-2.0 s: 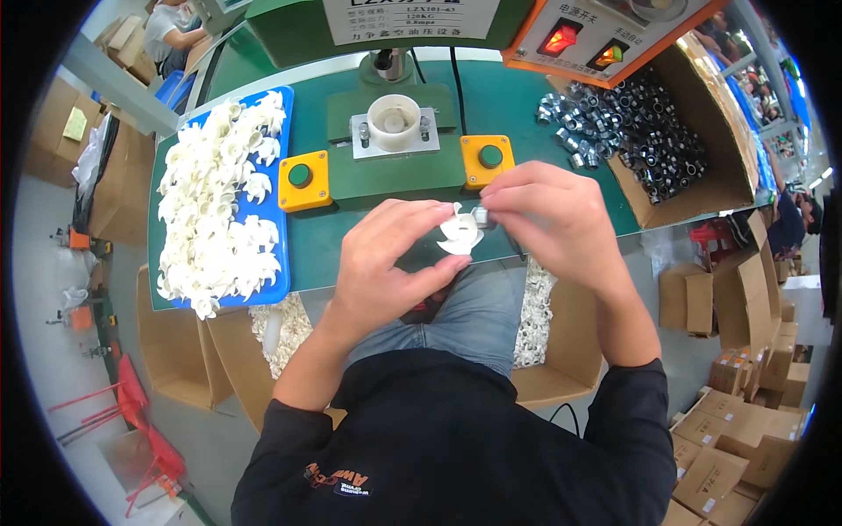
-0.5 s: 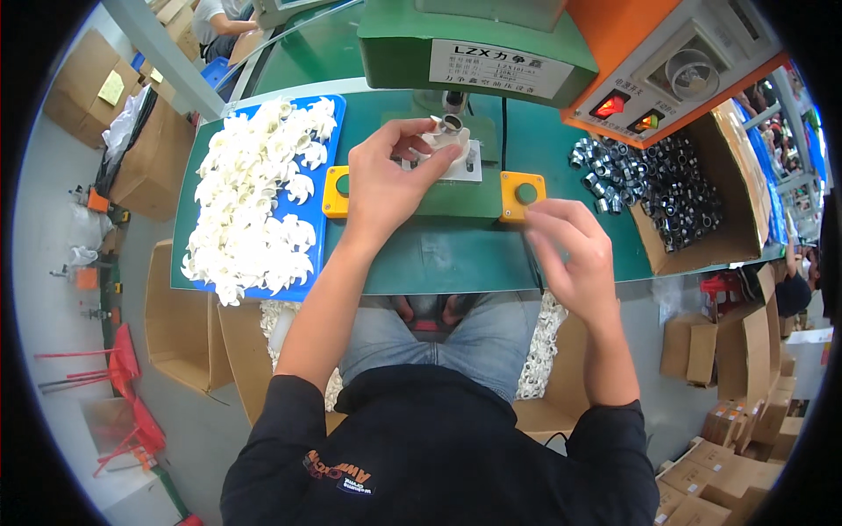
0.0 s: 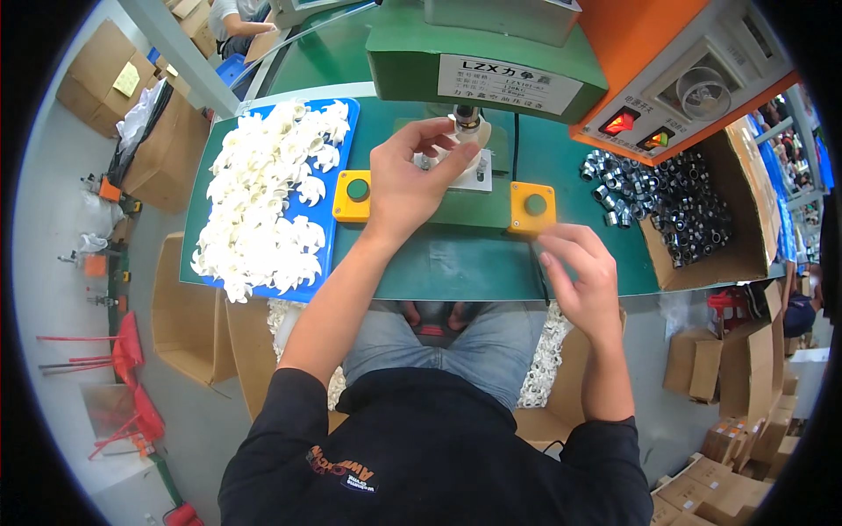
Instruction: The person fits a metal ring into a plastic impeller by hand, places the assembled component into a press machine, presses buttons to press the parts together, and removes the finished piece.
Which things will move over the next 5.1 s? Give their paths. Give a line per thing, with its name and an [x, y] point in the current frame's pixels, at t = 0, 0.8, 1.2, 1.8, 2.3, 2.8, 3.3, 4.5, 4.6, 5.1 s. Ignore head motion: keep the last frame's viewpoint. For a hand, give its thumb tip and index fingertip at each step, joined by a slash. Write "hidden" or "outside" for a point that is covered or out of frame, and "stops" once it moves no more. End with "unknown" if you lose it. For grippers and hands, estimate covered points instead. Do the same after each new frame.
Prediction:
white plastic impeller: [468, 133] [467, 129] [464, 130] [465, 130] [450, 139] [450, 139] [450, 139] hidden hidden hidden
white plastic impeller: [311, 191] [311, 191] [311, 191] [311, 191] [311, 191] [311, 193] [311, 196] [433, 223] [432, 229] [440, 235]
left hand: [469, 149]/[448, 126] [462, 142]/[443, 118] [466, 141]/[446, 117] [466, 145]/[444, 117] [371, 222]/[360, 195] [317, 203]/[319, 178] [317, 207]/[310, 183] [431, 251]/[408, 202] [429, 255]/[406, 209] [438, 262]/[418, 217]
right hand: [546, 255]/[545, 241] [548, 271]/[549, 259] [545, 271]/[547, 259] [539, 264]/[542, 249] [527, 237]/[540, 206] [526, 233]/[540, 205] [475, 194]/[511, 138] [605, 226]/[618, 216] [604, 222]/[616, 214] [608, 242]/[603, 212]

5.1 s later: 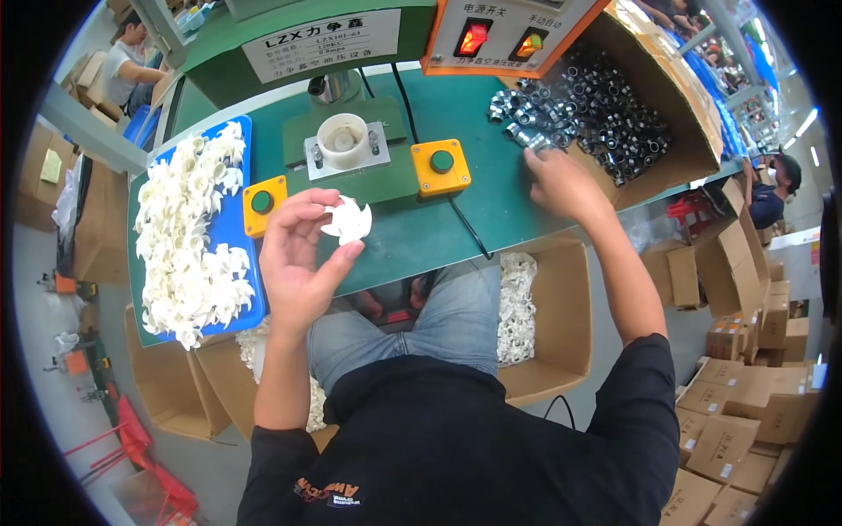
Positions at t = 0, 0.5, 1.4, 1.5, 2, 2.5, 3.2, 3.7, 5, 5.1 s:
white plastic impeller: [347, 221] [395, 235] [393, 240] [397, 243] [399, 250] [396, 240] [339, 106] stops
shiny metal ring: [534, 153] [507, 193] [410, 244] [410, 244] [407, 248] [401, 238] [331, 94] stops
left hand: [355, 249]/[320, 209] [407, 265]/[377, 228] [411, 260]/[388, 185] [416, 260]/[397, 188] [418, 264]/[410, 205] [414, 258]/[401, 201] [359, 117]/[320, 86] [322, 134]/[280, 94] [242, 274]/[219, 238] [244, 278]/[223, 244]
right hand: [540, 179]/[526, 150] [507, 210]/[505, 180] [419, 264]/[415, 227] [413, 264]/[414, 229] [415, 265]/[417, 230] [410, 261]/[409, 219] [465, 219]/[465, 183] [454, 203]/[460, 168] [341, 152]/[362, 90] [330, 137]/[353, 85]

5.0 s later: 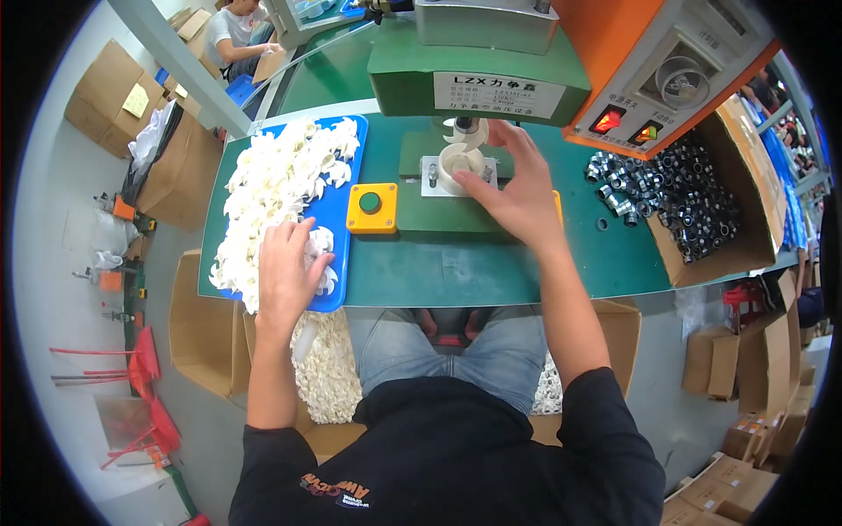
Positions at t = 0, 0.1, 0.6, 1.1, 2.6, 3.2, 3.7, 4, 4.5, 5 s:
white plastic impeller: [467, 133] [468, 135] [563, 247] hidden hidden hidden hidden hidden hidden hidden
shiny metal ring: [466, 124] [467, 126] [570, 247] hidden hidden hidden hidden hidden hidden hidden
white plastic impeller: hidden hidden [319, 233] [482, 255] [459, 157] [466, 138] [480, 148] [480, 148] [480, 148] [478, 133]
shiny metal ring: [603, 225] [603, 225] [604, 224] [605, 223] [459, 143] [465, 122] [464, 122] [462, 122] stops
left hand: [326, 259]/[313, 220] [326, 263]/[315, 227] [326, 249]/[309, 215] [459, 282]/[458, 232] [442, 156]/[458, 151] [438, 141]/[459, 139] [390, 233]/[379, 202] [381, 224]/[373, 195] [328, 273]/[320, 256] [324, 253]/[322, 225]
right hand: [457, 177]/[486, 125] [451, 161]/[480, 118] [553, 265]/[564, 231] [598, 231]/[609, 217] [535, 254]/[550, 209] [544, 261]/[554, 225] [532, 236]/[548, 202] [530, 235]/[542, 206] [499, 203]/[524, 153] [440, 151]/[463, 120]

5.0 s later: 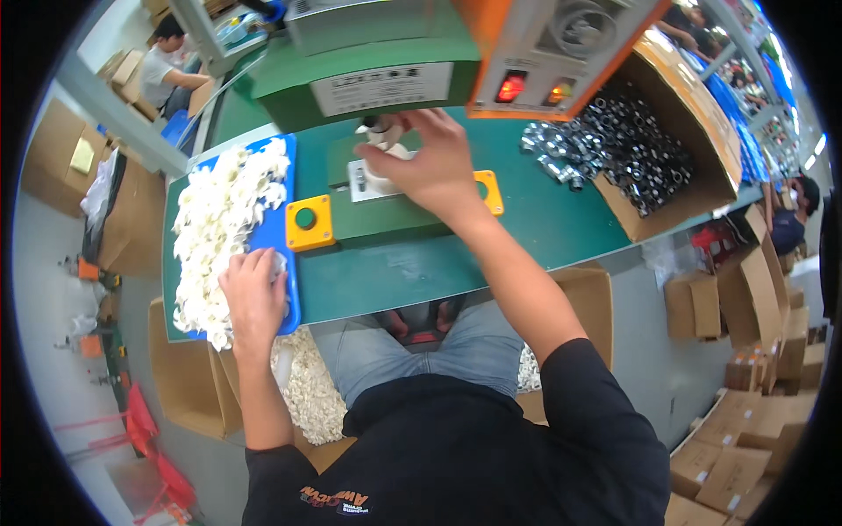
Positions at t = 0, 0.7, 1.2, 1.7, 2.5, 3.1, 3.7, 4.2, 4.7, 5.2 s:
white plastic impeller: [275, 266] [281, 228] [291, 238] [412, 262] [416, 278] [408, 268] [421, 286] [420, 275] [398, 138] [396, 134]
shiny metal ring: hidden hidden [581, 184] [474, 259] [425, 274] [410, 261] [433, 285] [431, 273] [393, 129] [390, 122]
shiny metal ring: hidden hidden hidden [559, 199] [546, 212] [539, 218] [533, 213] stops
left hand: [278, 277]/[270, 250] [293, 241]/[265, 206] [303, 253]/[278, 217] [408, 282]/[400, 228] [412, 293]/[411, 246] [385, 285]/[399, 236] [410, 304]/[421, 251] [408, 290]/[416, 238] [346, 254]/[344, 229] [312, 251]/[304, 229]
right hand: [363, 156]/[382, 120] [575, 192]/[587, 186] [575, 208]/[577, 185] [472, 276]/[481, 255] [494, 266]/[507, 231] [539, 227]/[545, 220] [440, 304]/[428, 271] [433, 294]/[425, 251] [388, 161]/[401, 124] [397, 155]/[402, 109]

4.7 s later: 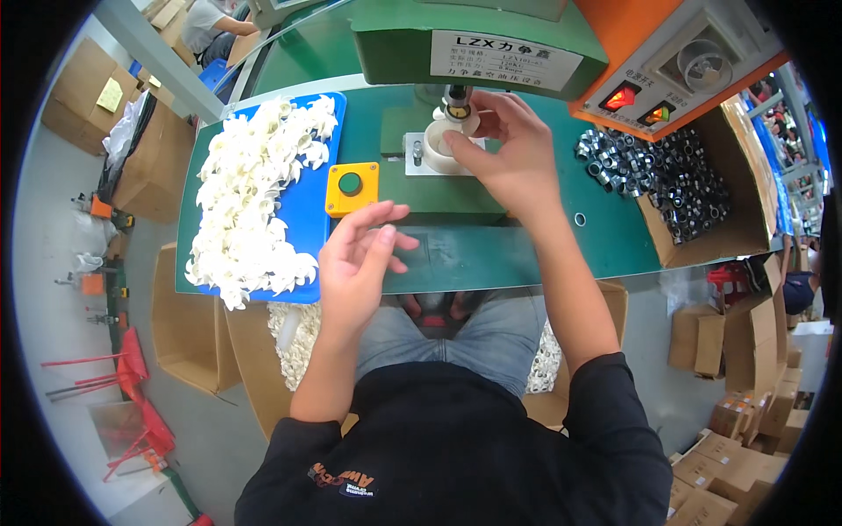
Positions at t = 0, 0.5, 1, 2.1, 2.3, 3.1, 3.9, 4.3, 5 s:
white plastic impeller: [459, 118] [459, 113] [452, 110] [452, 110] [449, 111] [598, 283] hidden hidden hidden
shiny metal ring: [458, 108] [456, 100] [450, 99] [450, 99] [447, 100] [596, 278] hidden hidden hidden
shiny metal ring: [579, 218] [579, 218] [579, 218] [579, 218] [579, 218] [579, 218] [555, 241] [474, 257] [474, 253]
white plastic impeller: hidden hidden hidden hidden [296, 257] [355, 224] [462, 255] stops
left hand: [387, 229]/[388, 203] [349, 220]/[344, 195] [368, 227]/[357, 187] [305, 276]/[300, 249] [306, 269]/[298, 233] [375, 250]/[350, 192] [467, 274]/[476, 225] [468, 277]/[482, 226] [466, 270]/[479, 222]
right hand: [449, 140]/[467, 104] [460, 135]/[471, 89] [523, 219]/[534, 192] [466, 185]/[493, 131] [432, 128]/[459, 88] [610, 292]/[609, 259] [557, 252]/[553, 231] [482, 276]/[485, 265] [487, 271]/[485, 255]

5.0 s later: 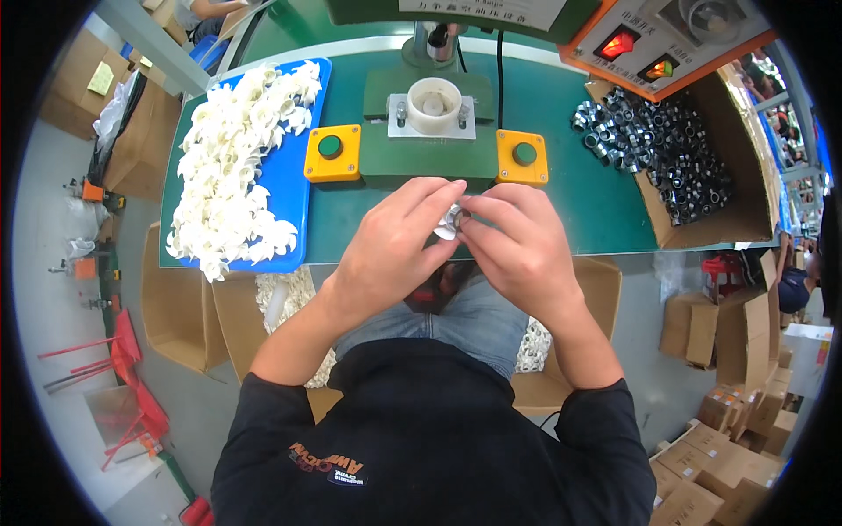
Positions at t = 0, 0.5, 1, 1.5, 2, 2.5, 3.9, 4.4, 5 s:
shiny metal ring: [459, 218] [433, 75] [437, 63] [433, 62] [435, 63] [434, 64] [444, 74] [449, 66] [456, 56]
white plastic impeller: [449, 222] [432, 86] [440, 73] [437, 73] [439, 73] [440, 73] [435, 93] [435, 93] [447, 62]
left hand: [451, 237]/[464, 185] [452, 95]/[411, 53] [454, 80]/[422, 52] [447, 79]/[424, 50] [456, 76]/[425, 57] [453, 77]/[426, 63] [349, 185]/[335, 138] [291, 224]/[278, 197] [262, 228]/[259, 203]
right hand: [473, 239]/[471, 221] [522, 226]/[530, 198] [514, 238]/[519, 214] [514, 243]/[520, 219] [511, 245]/[517, 222] [513, 247]/[519, 225] [512, 186]/[528, 157] [501, 169]/[518, 134] [422, 83]/[451, 53]

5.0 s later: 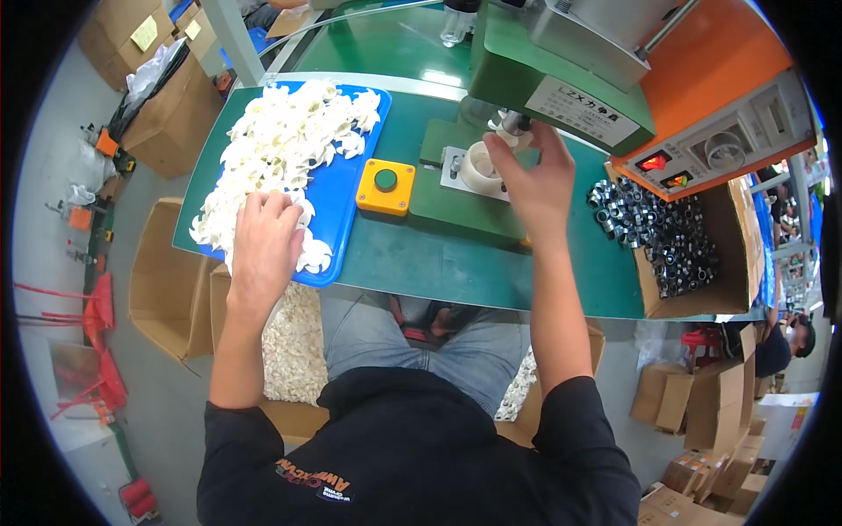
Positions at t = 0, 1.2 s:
left hand: [295, 236]/[299, 212] [448, 277]/[461, 215]
right hand: [483, 144]/[511, 122] [602, 286]/[618, 270]

